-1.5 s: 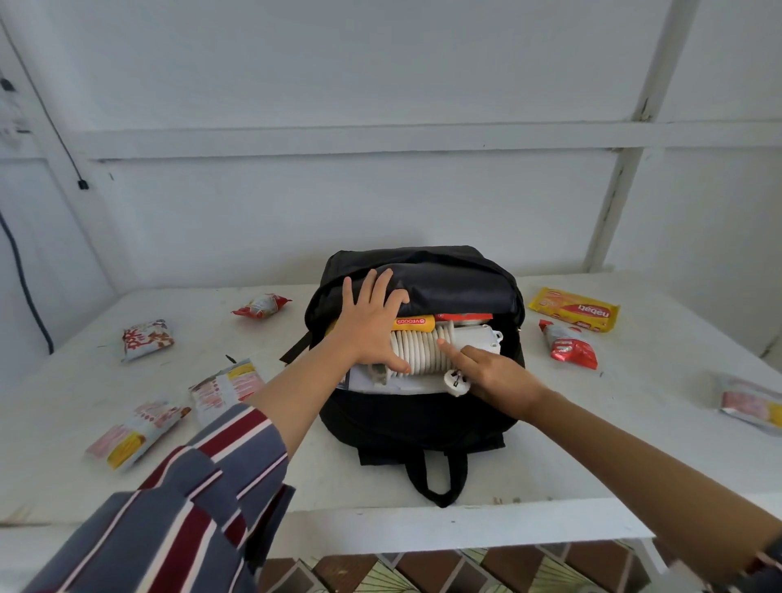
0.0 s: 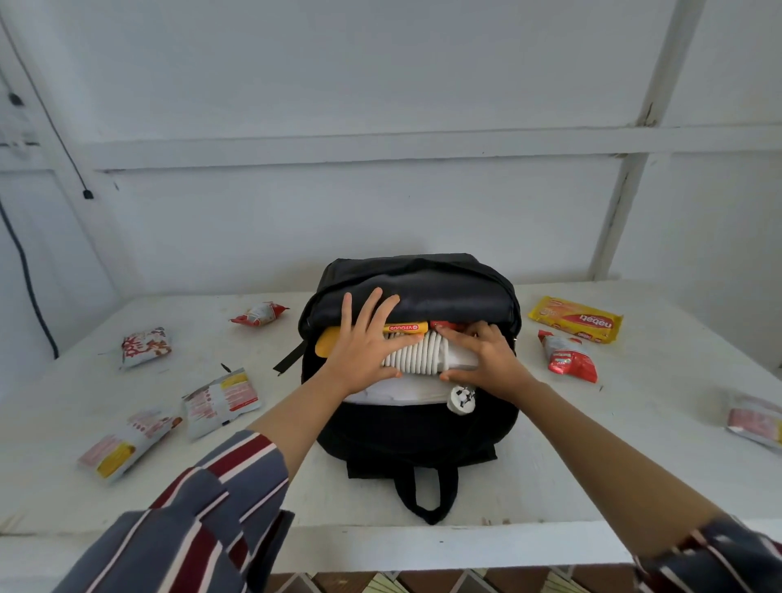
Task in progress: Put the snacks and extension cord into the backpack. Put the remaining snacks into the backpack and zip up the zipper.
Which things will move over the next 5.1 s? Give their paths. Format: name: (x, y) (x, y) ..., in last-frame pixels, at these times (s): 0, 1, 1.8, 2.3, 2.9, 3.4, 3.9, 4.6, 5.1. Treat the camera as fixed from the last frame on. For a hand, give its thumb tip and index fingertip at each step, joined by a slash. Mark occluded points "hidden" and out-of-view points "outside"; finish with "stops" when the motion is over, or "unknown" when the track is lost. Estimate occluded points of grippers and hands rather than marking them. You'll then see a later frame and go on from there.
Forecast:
white, pink and yellow snack packet: (128, 444) (128, 444) (128, 444) (128, 444) (128, 444) (128, 444) (128, 444) (143, 424) (169, 378)
white, pink and yellow snack packet: (221, 401) (221, 401) (221, 401) (221, 401) (221, 401) (221, 401) (221, 401) (210, 406) (219, 356)
left hand: (391, 376)/(411, 332) (407, 377)/(408, 338) (406, 324)/(400, 301) (338, 271)/(324, 247) (359, 378)/(359, 384) (259, 381)/(268, 373) (151, 428)/(143, 392) (162, 440)/(165, 394) (182, 397)/(189, 351)
right hand: (443, 374)/(443, 321) (439, 380)/(469, 369) (508, 339)/(503, 343) (545, 280)/(521, 287) (508, 382)/(503, 364) (370, 356)/(360, 330) (209, 399)/(202, 364) (194, 425)/(193, 397) (208, 373)/(202, 348)

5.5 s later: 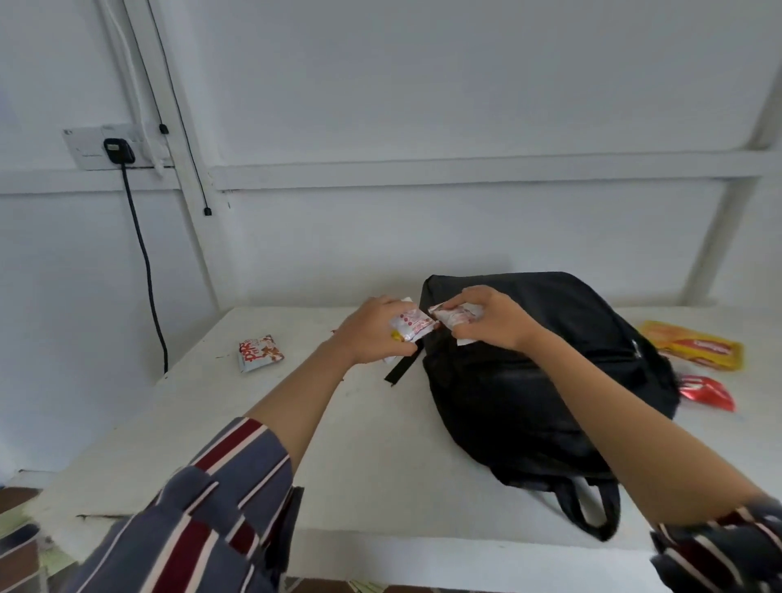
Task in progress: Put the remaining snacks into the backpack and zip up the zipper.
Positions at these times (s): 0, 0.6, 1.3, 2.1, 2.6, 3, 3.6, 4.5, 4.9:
white, pink and yellow snack packet: (412, 325) (570, 308) (618, 305) (638, 305) stops
white, pink and yellow snack packet: (457, 319) (579, 312) (574, 319) (574, 349) (550, 358) (531, 343) (511, 330) (503, 319) (499, 312)
left hand: (414, 346)/(416, 301) (530, 337)/(531, 301) (528, 340)/(521, 335) (497, 318)/(517, 317) (505, 320)/(522, 315) (508, 313)/(526, 308) (506, 314)/(526, 309) (495, 327)/(506, 300) (498, 327)/(509, 295)
right hand: (452, 330)/(440, 309) (578, 329)/(567, 296) (572, 336)/(567, 307) (582, 364)/(563, 342) (558, 373)/(539, 338) (530, 378)/(522, 349) (515, 357)/(497, 335) (514, 347)/(496, 325) (504, 337)/(489, 321)

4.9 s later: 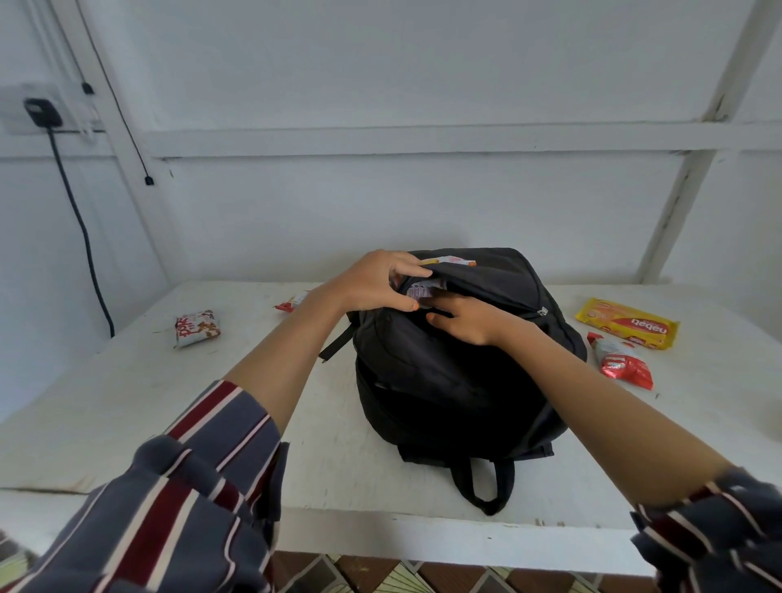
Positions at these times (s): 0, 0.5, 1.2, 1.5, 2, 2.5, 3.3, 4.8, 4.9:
white, pink and yellow snack packet: (447, 260) (447, 260) (444, 263) (473, 241) (471, 342) (469, 355) (460, 299) hidden hidden
left hand: (414, 304)/(430, 272) (416, 310)/(430, 284) (417, 318)/(433, 306) (429, 312)/(445, 293) (428, 294)/(448, 270) (431, 299)/(448, 274) (429, 294)/(448, 272) (425, 300)/(447, 278) (427, 301)/(448, 282)
right hand: (427, 314)/(418, 298) (461, 320)/(438, 316) (445, 281)/(439, 261) (480, 261)/(470, 238) (491, 350)/(464, 319) (470, 368)/(441, 348) (464, 339)/(432, 322) (447, 327)/(433, 296) (448, 329)/(434, 300)

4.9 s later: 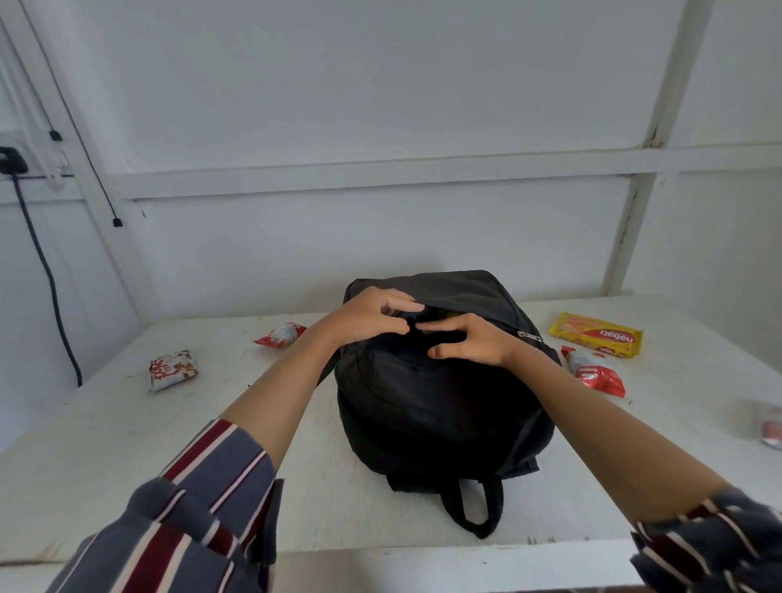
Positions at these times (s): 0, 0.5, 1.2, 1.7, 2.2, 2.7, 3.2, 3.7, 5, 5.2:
white, pink and yellow snack packet: (771, 427) (771, 427) (771, 427) outside (698, 351) (505, 306) (458, 323) (461, 315) (428, 337) (424, 339)
red and silver snack packet: (594, 373) (594, 373) (594, 373) (597, 374) (604, 306) (431, 298) (409, 311) (405, 311) (413, 289) (413, 289)
left hand: (406, 328)/(425, 307) (459, 355)/(450, 365) (636, 396)/(634, 348) (594, 383)/(610, 364) (601, 324)/(614, 298) (429, 316)/(441, 285) (417, 341)/(423, 287) (407, 349)/(414, 331) (421, 341)/(420, 301) (419, 346)/(420, 301)
right hand: (429, 353)/(413, 326) (492, 377)/(468, 355) (769, 452)/(753, 403) (773, 455)/(741, 412) (683, 376)/(665, 342) (498, 328)/(479, 298) (457, 342)/(451, 310) (468, 328)/(460, 307) (433, 388)/(414, 363) (439, 377)/(418, 353)

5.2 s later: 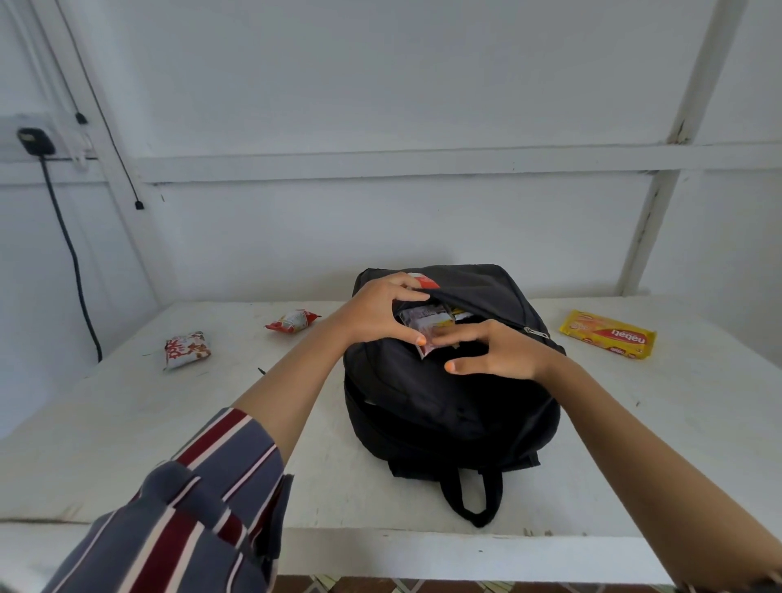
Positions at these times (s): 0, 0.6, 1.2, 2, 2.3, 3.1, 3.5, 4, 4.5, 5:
black backpack: (452, 370) (455, 370) (455, 371) (449, 370) (454, 371) (455, 372) (451, 371) (451, 370) (452, 370) (453, 355)
white, pink and yellow snack packet: (430, 329) (417, 309) (412, 315) (415, 322) stops
red and silver snack packet: (422, 281) (422, 281) (422, 281) (403, 282) (458, 257) (467, 340) (457, 333) (456, 316) hidden hidden
left hand: (425, 337)/(429, 292) (423, 343)/(430, 293) (422, 346)/(430, 297) (422, 347)/(429, 303) (425, 343)/(431, 303) (435, 339)/(438, 292) (434, 345)/(438, 295) (434, 344)/(438, 297) (430, 348)/(437, 303) (353, 305)/(353, 292)
right hand: (443, 368)/(424, 344) (430, 349)/(397, 331) (431, 350)/(403, 318) (415, 289)/(408, 274) (473, 264)/(471, 245) (482, 335)/(471, 313) (456, 356)/(436, 342) (458, 356)/(437, 329) (454, 354)/(430, 326) (386, 303)/(370, 280)

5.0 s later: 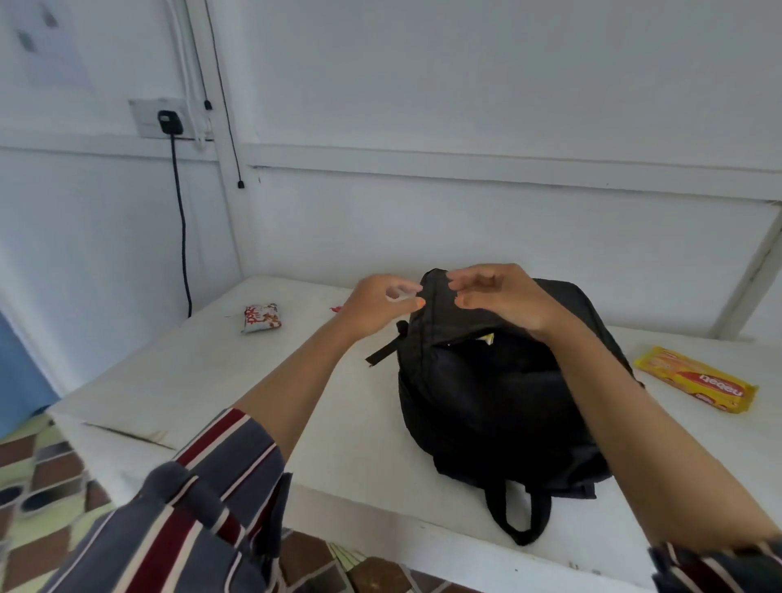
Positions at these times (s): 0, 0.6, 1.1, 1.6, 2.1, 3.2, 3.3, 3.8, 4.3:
red and silver snack packet: (337, 309) (337, 309) (348, 307) (358, 294) (449, 277) (540, 315) (541, 315) (553, 311) (556, 314)
white snack packet with red pattern: (262, 318) (262, 318) (270, 316) (303, 284) (404, 282) (499, 308) (499, 307) (502, 303) (508, 288)
left hand: (422, 300)/(424, 288) (273, 312)/(269, 290) (278, 323)/(279, 308) (312, 300)/(315, 282) (409, 298)/(416, 273) (509, 334)/(512, 298) (504, 355)/(513, 300) (487, 325)/(510, 302) (497, 312)/(522, 304)
right hand: (456, 303)/(445, 278) (338, 306)/(341, 288) (344, 313)/(345, 303) (359, 298)/(353, 286) (447, 288)/(435, 265) (539, 325)/(535, 301) (539, 324)/(535, 300) (556, 316)/(558, 294) (566, 324)/(573, 304)

